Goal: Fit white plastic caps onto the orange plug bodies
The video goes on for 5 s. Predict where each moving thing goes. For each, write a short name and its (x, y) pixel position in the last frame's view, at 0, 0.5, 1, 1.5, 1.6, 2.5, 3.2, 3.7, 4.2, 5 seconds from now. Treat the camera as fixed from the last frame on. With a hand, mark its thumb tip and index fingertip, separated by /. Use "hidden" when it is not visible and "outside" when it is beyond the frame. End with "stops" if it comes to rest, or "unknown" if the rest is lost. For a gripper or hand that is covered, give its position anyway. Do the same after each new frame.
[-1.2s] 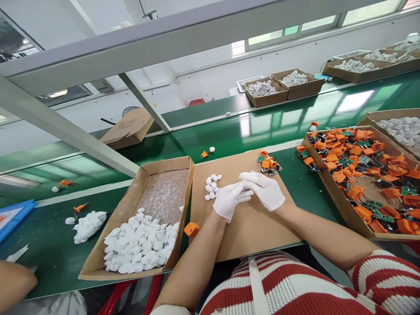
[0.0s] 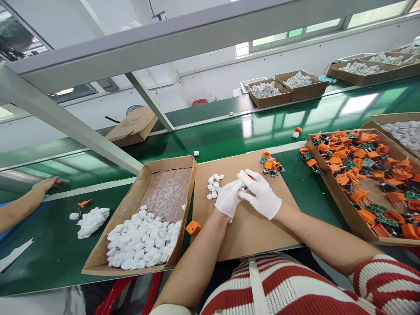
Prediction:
orange plug body with circuit board: (243, 186) hidden hidden hidden (249, 183) (250, 193) (245, 184) stops
left hand: (243, 180)/(248, 181) (250, 188)/(254, 188) (250, 184)/(252, 185) (247, 183)/(252, 183) (248, 184)/(253, 180) (248, 190)/(253, 192) (252, 188)/(249, 179) (257, 193)/(249, 179) (255, 190)/(250, 180) (251, 187)/(250, 181)
right hand: (243, 190)/(238, 174) (246, 189)/(239, 183) (236, 196)/(237, 174) (247, 186)/(241, 179) (246, 187)/(242, 174) (243, 199)/(239, 177) (250, 186)/(243, 180) (251, 183)/(245, 176) (249, 185)/(241, 173) (243, 202)/(245, 167)

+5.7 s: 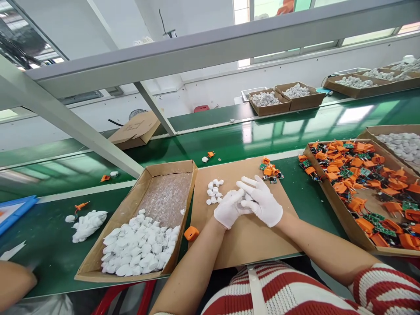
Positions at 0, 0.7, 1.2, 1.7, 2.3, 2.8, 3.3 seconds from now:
left hand: (245, 191)/(246, 197) (250, 195)/(253, 196) (249, 191)/(251, 193) (245, 191)/(247, 193) (246, 192)/(246, 196) (248, 191)/(244, 196) (226, 181)/(222, 179)
right hand: (241, 203)/(235, 185) (239, 206)/(238, 191) (247, 187)/(238, 186) (244, 191)/(238, 187) (244, 196)/(237, 189) (241, 199)/(237, 184) (263, 173)/(272, 161)

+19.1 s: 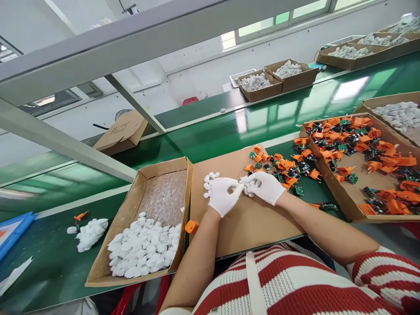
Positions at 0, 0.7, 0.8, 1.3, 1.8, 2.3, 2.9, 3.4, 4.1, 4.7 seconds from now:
handful of white plastic caps: (249, 186) (248, 189) (247, 189) (245, 188) (242, 185) (233, 179) (236, 183) (237, 186) (242, 187) (236, 187)
left hand: (243, 185)/(242, 193) (240, 188)/(242, 181) (240, 189)/(243, 180) (238, 183)/(239, 180) (241, 182)/(240, 174) (230, 177)/(231, 173) (249, 189)/(238, 177) (247, 186)/(243, 177) (245, 184)/(247, 175) (249, 187)/(246, 182)
right hand: (249, 188)/(244, 187) (243, 191)/(243, 188) (243, 189)/(243, 188) (249, 184)/(246, 184) (247, 182)/(244, 175) (252, 184)/(248, 183) (248, 182)/(245, 174) (246, 182)/(242, 175) (247, 181)/(245, 178) (254, 176)/(248, 174)

